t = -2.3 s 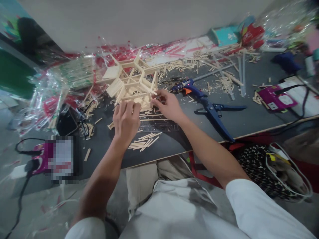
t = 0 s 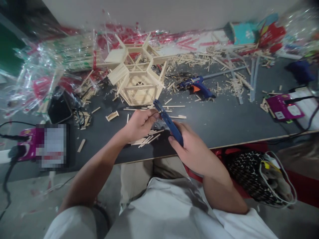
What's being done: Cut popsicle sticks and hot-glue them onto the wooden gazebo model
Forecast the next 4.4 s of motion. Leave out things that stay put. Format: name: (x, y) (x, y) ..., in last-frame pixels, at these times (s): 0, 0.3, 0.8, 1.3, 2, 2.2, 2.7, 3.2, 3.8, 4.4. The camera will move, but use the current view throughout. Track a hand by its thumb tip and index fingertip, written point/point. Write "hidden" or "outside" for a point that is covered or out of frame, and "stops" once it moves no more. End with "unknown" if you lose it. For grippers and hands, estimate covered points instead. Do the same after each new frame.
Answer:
blue-handled cutter: (169, 122) (169, 122) (168, 123) (170, 122) (178, 118) (196, 117) (218, 119) stops
thin wooden stick: (158, 113) (158, 113) (158, 113) (159, 113) (160, 112) (160, 113) hidden hidden (145, 106) (141, 96)
left hand: (159, 115)/(156, 124) (160, 115)/(156, 125) (157, 116)/(159, 121) (157, 117)/(159, 121) (161, 114)/(160, 121) (161, 114)/(155, 124) (165, 125)/(149, 132) (161, 120)/(148, 129) (139, 109)/(129, 117) (133, 99)/(128, 99)
right hand: (170, 136)/(166, 124) (171, 137)/(166, 125) (167, 134)/(169, 128) (166, 134)/(171, 133) (175, 126)/(183, 131) (192, 125)/(200, 132) (216, 124)/(230, 114) (202, 111)/(201, 104) (152, 103)/(155, 104) (152, 93)/(153, 95)

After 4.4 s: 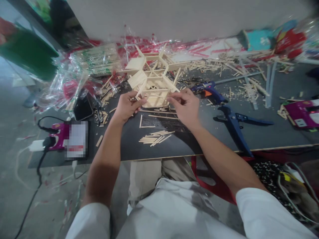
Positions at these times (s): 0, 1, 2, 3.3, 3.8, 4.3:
blue hot glue gun: (209, 90) (209, 90) (209, 90) (209, 90) (218, 82) (223, 77)
thin wooden stick: (156, 98) (157, 93) (159, 92) (168, 108) (165, 109) (168, 111)
left hand: (149, 100)/(143, 100) (150, 97)/(144, 98) (152, 99)/(144, 102) (165, 110)/(167, 110) (169, 112)/(165, 112) (172, 115)/(168, 114)
right hand: (167, 96)/(167, 97) (167, 92)/(171, 91) (168, 91)/(171, 95) (210, 90)/(217, 82) (210, 93)/(218, 85) (205, 88)/(210, 78)

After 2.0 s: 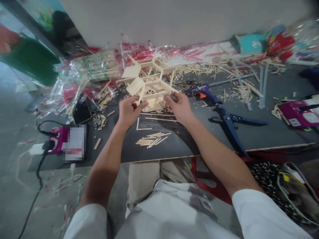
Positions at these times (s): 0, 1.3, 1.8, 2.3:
blue hot glue gun: (204, 92) (204, 92) (210, 85) (210, 81)
thin wooden stick: (155, 96) (163, 111) (161, 112) (163, 114)
left hand: (148, 102)/(141, 105) (160, 113)/(163, 113) (164, 114)/(161, 114) (167, 118)/(164, 116)
right hand: (163, 94)/(166, 98) (205, 93)/(211, 84) (205, 95)/(213, 88) (199, 91)/(203, 81)

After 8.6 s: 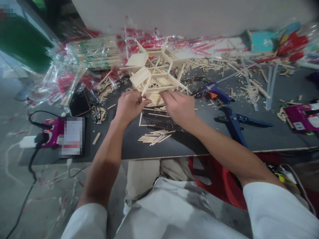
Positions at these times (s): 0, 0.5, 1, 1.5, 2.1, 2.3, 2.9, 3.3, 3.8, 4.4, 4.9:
left hand: (148, 101)/(143, 105) (149, 101)/(144, 103) (157, 102)/(157, 106) (155, 96)/(156, 95) stops
right hand: (165, 97)/(160, 94) (167, 97)/(158, 95) (166, 99)/(157, 96) (164, 96)/(159, 95) (156, 112)/(158, 113) (163, 107)/(167, 109) (168, 98)/(174, 92) (166, 97)/(173, 92) (170, 92)/(176, 92) (183, 85)/(184, 86) (178, 87)/(184, 90)

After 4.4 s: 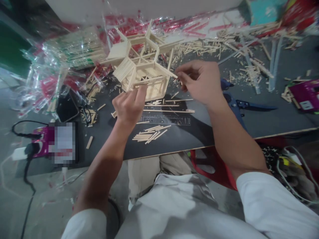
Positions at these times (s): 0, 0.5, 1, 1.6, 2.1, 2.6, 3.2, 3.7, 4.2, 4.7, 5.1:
left hand: (145, 91)/(144, 91) (144, 90)/(144, 91) (143, 90)/(144, 91) (151, 101)/(140, 105) (136, 98)/(130, 95) (137, 94)/(135, 95) (136, 93)/(129, 99) (137, 94)/(133, 96) (137, 91)/(132, 101) (139, 91)/(133, 99) (139, 90)/(134, 98)
right hand: (172, 74)/(175, 76) (167, 78)/(175, 80) (168, 77)/(173, 81) (167, 80)/(171, 84) (162, 87)/(169, 83) (157, 88)/(162, 87) (156, 89)/(161, 87) stops

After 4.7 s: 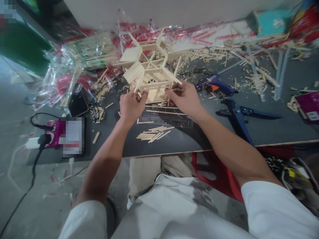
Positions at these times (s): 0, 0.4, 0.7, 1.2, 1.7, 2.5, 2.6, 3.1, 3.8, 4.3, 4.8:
left hand: (146, 92)/(140, 99) (146, 91)/(141, 98) (145, 92)/(141, 97) (146, 91)/(142, 96) (145, 91)/(141, 97) (141, 86)/(136, 97) (142, 85)/(137, 97) (142, 87)/(139, 97) (145, 98)/(139, 100) (131, 93)/(134, 95) unknown
right hand: (161, 91)/(166, 90) (162, 91)/(166, 89) (161, 91)/(166, 90) (163, 89)/(166, 90) (165, 90)/(167, 95) (175, 86)/(174, 87) (174, 84)/(177, 87) (176, 79)/(176, 85) (177, 83)/(175, 80) (182, 78)/(177, 79) (181, 76)/(179, 81)

